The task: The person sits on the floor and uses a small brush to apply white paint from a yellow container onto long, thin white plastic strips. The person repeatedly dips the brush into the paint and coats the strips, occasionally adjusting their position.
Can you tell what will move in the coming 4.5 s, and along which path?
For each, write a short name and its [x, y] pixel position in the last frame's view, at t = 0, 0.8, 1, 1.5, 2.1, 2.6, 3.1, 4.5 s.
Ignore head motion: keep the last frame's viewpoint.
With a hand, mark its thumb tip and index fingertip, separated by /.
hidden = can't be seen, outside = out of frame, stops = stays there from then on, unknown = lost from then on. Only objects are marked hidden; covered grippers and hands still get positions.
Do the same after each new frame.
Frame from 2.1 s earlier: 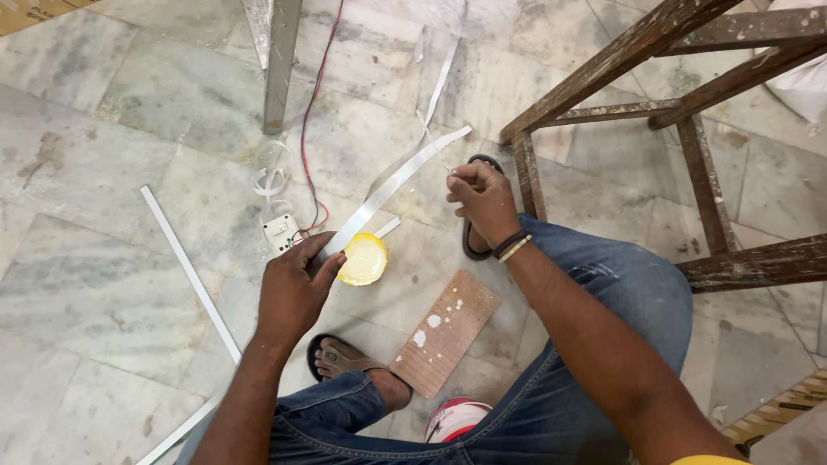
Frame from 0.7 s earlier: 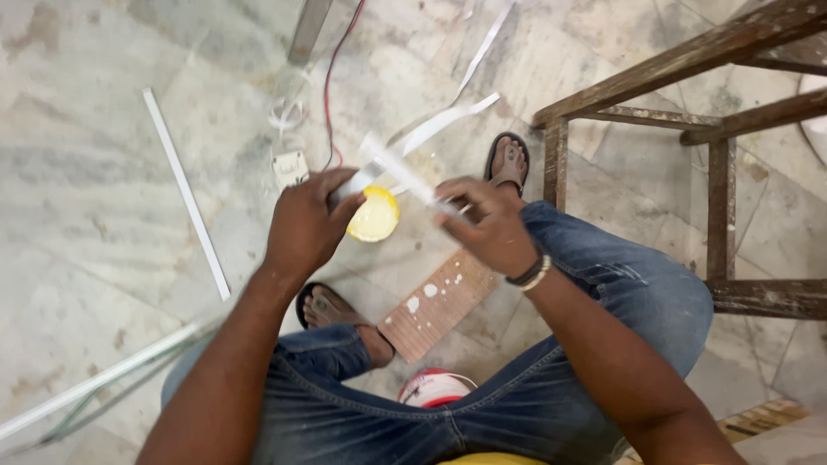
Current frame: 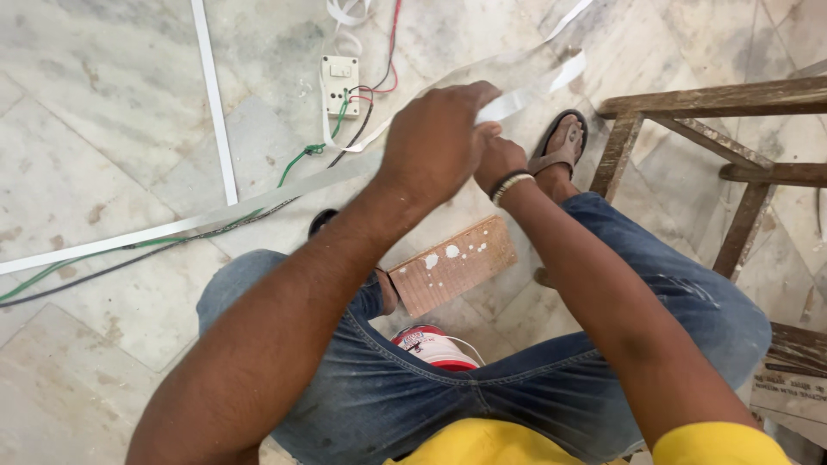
long white plastic strip: [362, 165] [363, 157] [365, 157] [479, 108] [482, 110] [480, 106] [477, 105] [474, 114]
short flat applicator stick: hidden hidden [477, 198] [504, 180] [551, 139] [540, 133] [540, 153] [563, 120]
left hand: [498, 128]/[493, 93] [505, 118]/[496, 83] [510, 119]/[504, 82] [493, 122]/[490, 94] [491, 126]/[485, 97] [489, 123]/[481, 90] [490, 121]/[481, 89] [481, 136]/[475, 97]
right hand: [473, 145]/[474, 150] [461, 167]/[466, 164] [476, 192]/[475, 190] [515, 182]/[503, 181] [553, 165]/[547, 140] [533, 174]/[554, 148] [534, 195]/[557, 168] [556, 151]/[556, 136]

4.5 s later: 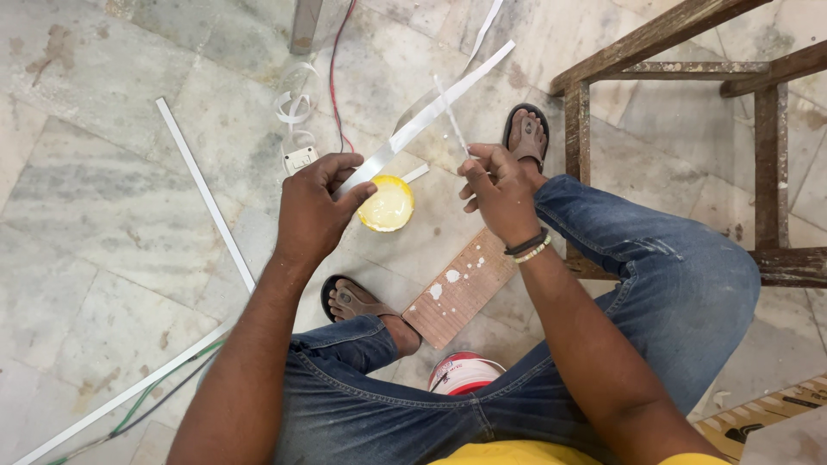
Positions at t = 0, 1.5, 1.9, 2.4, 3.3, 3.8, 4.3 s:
long white plastic strip: [360, 176] [368, 203] [361, 185] [357, 173] stops
short flat applicator stick: [460, 137] [421, 159] [441, 144] [440, 178] [421, 162] [461, 139] [405, 158]
left hand: [373, 191]/[357, 161] [370, 228]/[357, 188] [362, 202]/[355, 183] [357, 191]/[349, 167] [361, 191]/[351, 168] stops
right hand: [465, 166]/[464, 152] [427, 184]/[425, 166] [438, 177]/[445, 163] [441, 197]/[453, 188] [422, 190]/[429, 180] [466, 159]/[466, 157] [408, 191]/[418, 176]

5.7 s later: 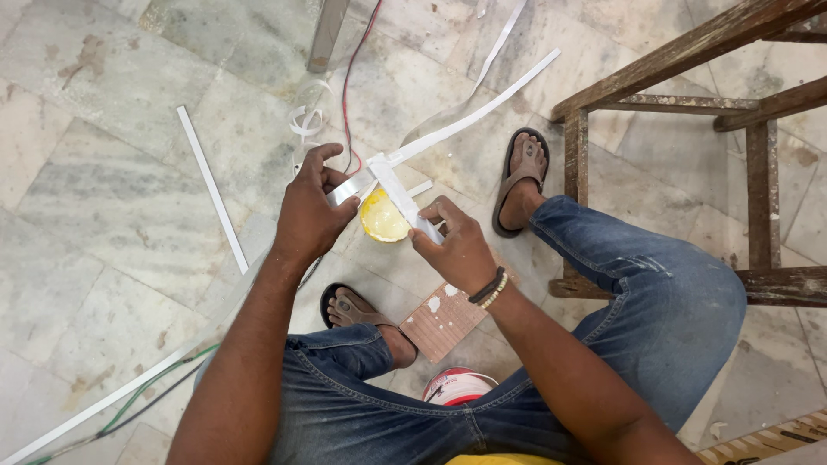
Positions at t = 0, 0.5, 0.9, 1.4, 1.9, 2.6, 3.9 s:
long white plastic strip: [344, 192] [343, 187] [348, 191] [347, 192] [351, 196] [357, 198] [395, 189]
short flat applicator stick: [404, 203] [436, 180] [419, 187] [398, 204] [401, 205] [428, 177] [447, 138]
left hand: [357, 202]/[337, 148] [351, 199]/[333, 147] [361, 200]/[345, 153] [362, 199]/[346, 154] [365, 202]/[349, 156] [374, 211]/[348, 157] [395, 210]/[385, 186]
right hand: [413, 232]/[425, 217] [444, 208]/[448, 202] [426, 211]/[431, 207] [405, 233]/[414, 220] [413, 227]/[419, 217] [433, 206]/[443, 191] [453, 163]/[450, 145]

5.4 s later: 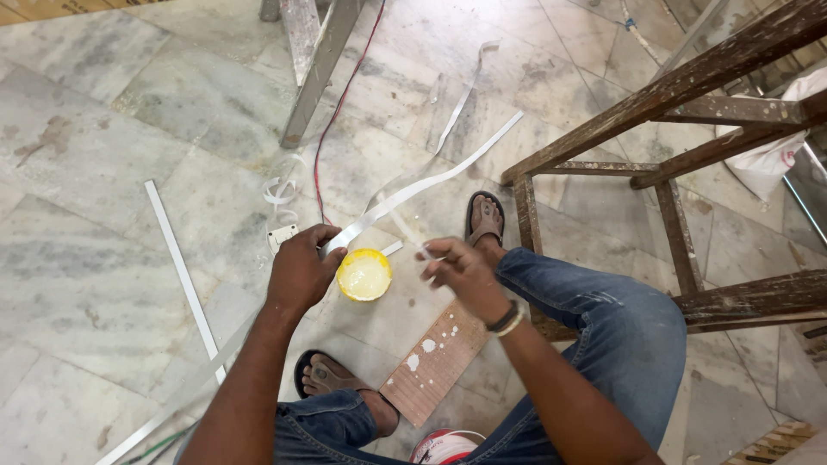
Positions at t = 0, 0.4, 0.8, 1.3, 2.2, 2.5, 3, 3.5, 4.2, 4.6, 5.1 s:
long white plastic strip: [339, 242] [338, 220] [272, 281] [265, 282] [327, 227] [327, 226] [330, 227] stops
short flat applicator stick: [416, 243] [436, 267] [382, 234] [393, 241] [417, 256] [408, 252] [406, 239] [387, 242] [407, 227] [382, 228] [393, 220]
left hand: [343, 251]/[337, 236] [346, 228]/[339, 212] [343, 235]/[336, 217] [341, 231]/[331, 214] [337, 233]/[330, 217] [336, 232]/[327, 216] [337, 236]/[329, 219] stops
right hand: [430, 265]/[425, 250] [449, 278]/[449, 267] [379, 253]/[379, 238] [357, 268]/[353, 251] [423, 262]/[417, 258] [423, 250]/[398, 256] [416, 242]/[396, 240] [387, 264]/[392, 248] [413, 246]/[411, 239] [400, 246]/[395, 236] [396, 235]/[393, 226]

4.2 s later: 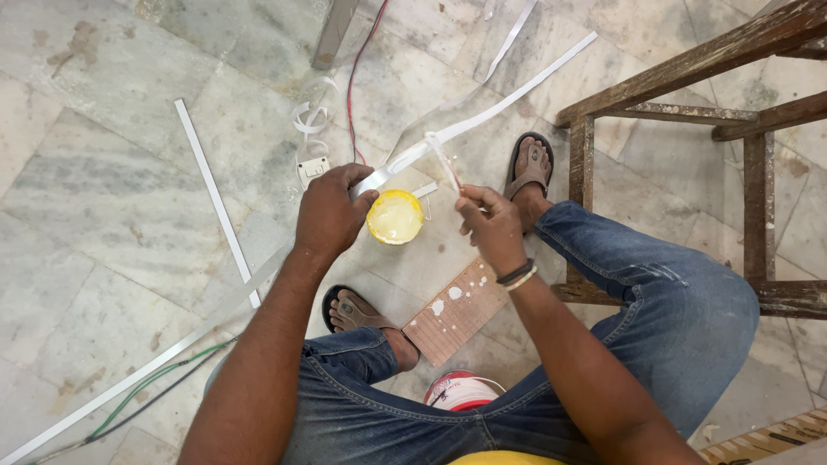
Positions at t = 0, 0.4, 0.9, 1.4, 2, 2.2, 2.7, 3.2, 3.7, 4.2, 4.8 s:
short flat applicator stick: [454, 182] [426, 181] [438, 173] [451, 192] [431, 164] [421, 172] [465, 168] [417, 177] [411, 215] [402, 172] [474, 156]
left hand: [376, 194]/[369, 174] [379, 194]/[372, 173] [380, 195]/[374, 176] [383, 193]/[378, 176] [387, 194]/[379, 175] [385, 193]/[377, 174] [376, 195]/[368, 159] [377, 195]/[363, 146] [370, 199]/[364, 140] [380, 193]/[374, 143] [370, 201]/[360, 182]
right hand: [459, 204]/[458, 195] [445, 204]/[440, 191] [441, 190]/[439, 179] [452, 206]/[445, 189] [436, 176]/[424, 159] [418, 182]/[421, 162] [467, 181]/[464, 176] [431, 188]/[426, 182] [412, 227]/[414, 210] [407, 185]/[406, 166] [480, 161]/[474, 152]

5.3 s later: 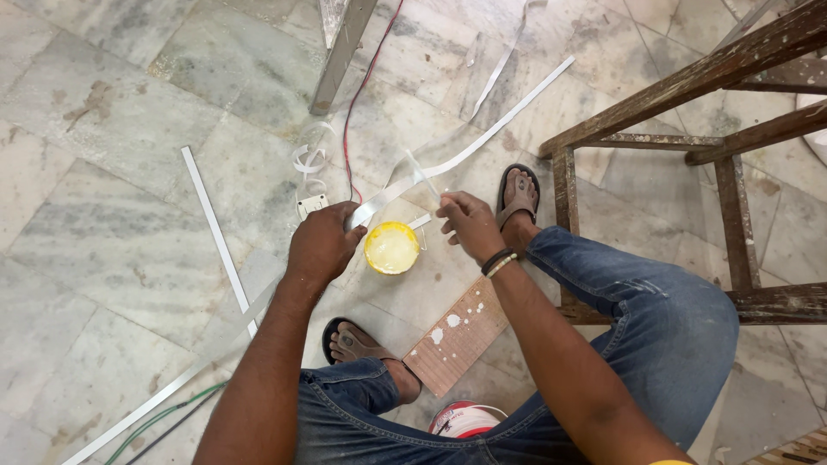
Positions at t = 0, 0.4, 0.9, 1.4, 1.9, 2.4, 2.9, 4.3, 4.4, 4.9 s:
long white plastic strip: [360, 216] [358, 216] [362, 213] [358, 217] [381, 222] [387, 226] [404, 205] [367, 228] [358, 241] [355, 238]
short flat applicator stick: [433, 194] [402, 229] [438, 192] [388, 230] [408, 220] [409, 207] [442, 184] [500, 193] [494, 201] [438, 221]
left hand: [365, 230]/[356, 211] [364, 229]/[355, 209] [367, 227]/[360, 210] [369, 228]/[359, 209] [395, 233]/[378, 208] [395, 244]/[380, 220] [422, 218]/[410, 199] [373, 244]/[369, 219] [366, 249]/[360, 224] [362, 249]/[356, 228]
right hand: [445, 203]/[439, 200] [408, 251]/[413, 240] [445, 203]/[442, 203] [389, 255]/[399, 237] [413, 231]/[411, 213] [417, 227]/[416, 209] [446, 207]/[445, 186] [508, 200]/[501, 194] [501, 205]/[495, 198] [441, 228]/[441, 221]

